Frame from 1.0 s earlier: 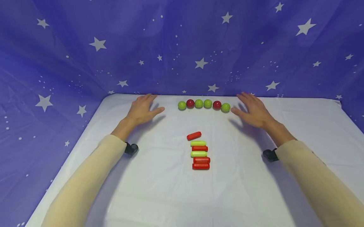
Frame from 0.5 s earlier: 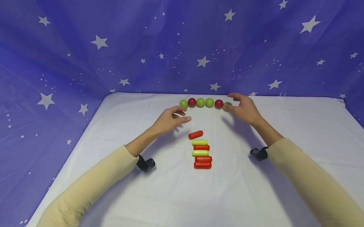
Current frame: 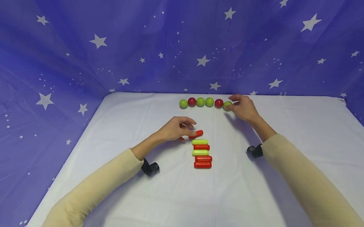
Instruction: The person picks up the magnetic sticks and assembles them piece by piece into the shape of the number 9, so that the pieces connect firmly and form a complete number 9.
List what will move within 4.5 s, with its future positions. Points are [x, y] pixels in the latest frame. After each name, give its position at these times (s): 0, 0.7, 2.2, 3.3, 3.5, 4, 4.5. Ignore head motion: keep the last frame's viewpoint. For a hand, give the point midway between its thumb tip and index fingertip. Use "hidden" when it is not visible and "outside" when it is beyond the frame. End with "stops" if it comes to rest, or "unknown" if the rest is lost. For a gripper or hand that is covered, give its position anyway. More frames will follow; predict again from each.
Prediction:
green magnetic ball: [227, 106] [227, 106] [226, 113] [217, 123] stops
red magnetic stick: [196, 134] [196, 133] [196, 133] [196, 133] [196, 133] [196, 128] [200, 124]
right hand: [227, 103] [228, 105] [226, 113] [217, 123] stops

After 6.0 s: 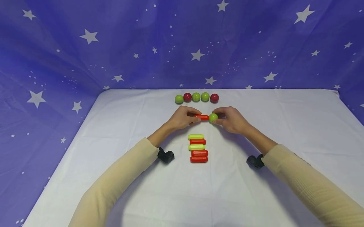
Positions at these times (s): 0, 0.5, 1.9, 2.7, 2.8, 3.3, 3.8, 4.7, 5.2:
green magnetic ball: [179, 99] [179, 99] [179, 99] [179, 99] [179, 99] [179, 100] [179, 100] [182, 105] [183, 109]
left hand: [200, 117] [200, 117] [178, 97] [179, 96] [180, 96] [179, 100] [179, 99] [183, 105] [185, 109]

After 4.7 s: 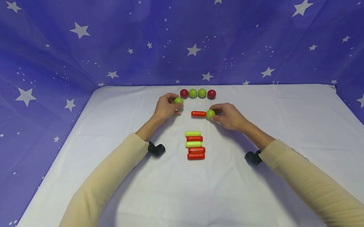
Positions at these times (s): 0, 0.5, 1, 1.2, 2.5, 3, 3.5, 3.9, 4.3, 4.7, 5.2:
green magnetic ball: [179, 102] [179, 106] [184, 110] [186, 112] stops
yellow-green magnetic stick: [193, 134] [193, 134] [193, 134] [193, 134] [193, 134] [193, 134] [193, 134] [193, 134] [193, 134] [189, 130] [183, 128]
left hand: [180, 101] [181, 105] [187, 110] [188, 112] [188, 114] [188, 114] [191, 117] [193, 131] [193, 133] [188, 129] [185, 128]

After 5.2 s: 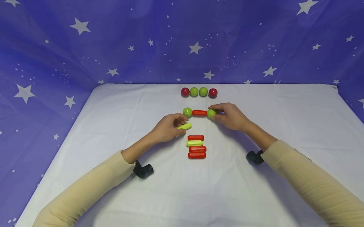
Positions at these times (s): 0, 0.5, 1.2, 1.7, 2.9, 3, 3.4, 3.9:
left hand: [186, 127] [186, 127] [186, 124] [186, 120] [186, 119] [186, 119] [185, 118] [182, 114]

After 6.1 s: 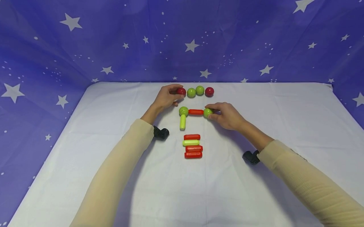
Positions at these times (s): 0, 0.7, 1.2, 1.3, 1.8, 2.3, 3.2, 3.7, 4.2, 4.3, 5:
dark red magnetic ball: [181, 93] [179, 92] [178, 95] [178, 95] [179, 109] [180, 122] [180, 131] stops
left hand: [182, 92] [180, 91] [179, 93] [179, 94] [180, 108] [181, 123] [180, 132] stops

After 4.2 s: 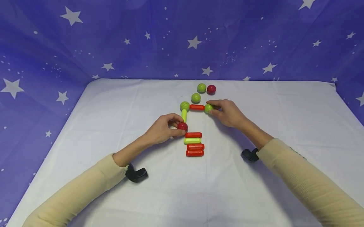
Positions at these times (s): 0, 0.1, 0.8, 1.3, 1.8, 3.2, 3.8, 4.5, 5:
red magnetic stick: [193, 135] [193, 135] [193, 135] [193, 135] [193, 135] [200, 135] [203, 135] [203, 131] [200, 129]

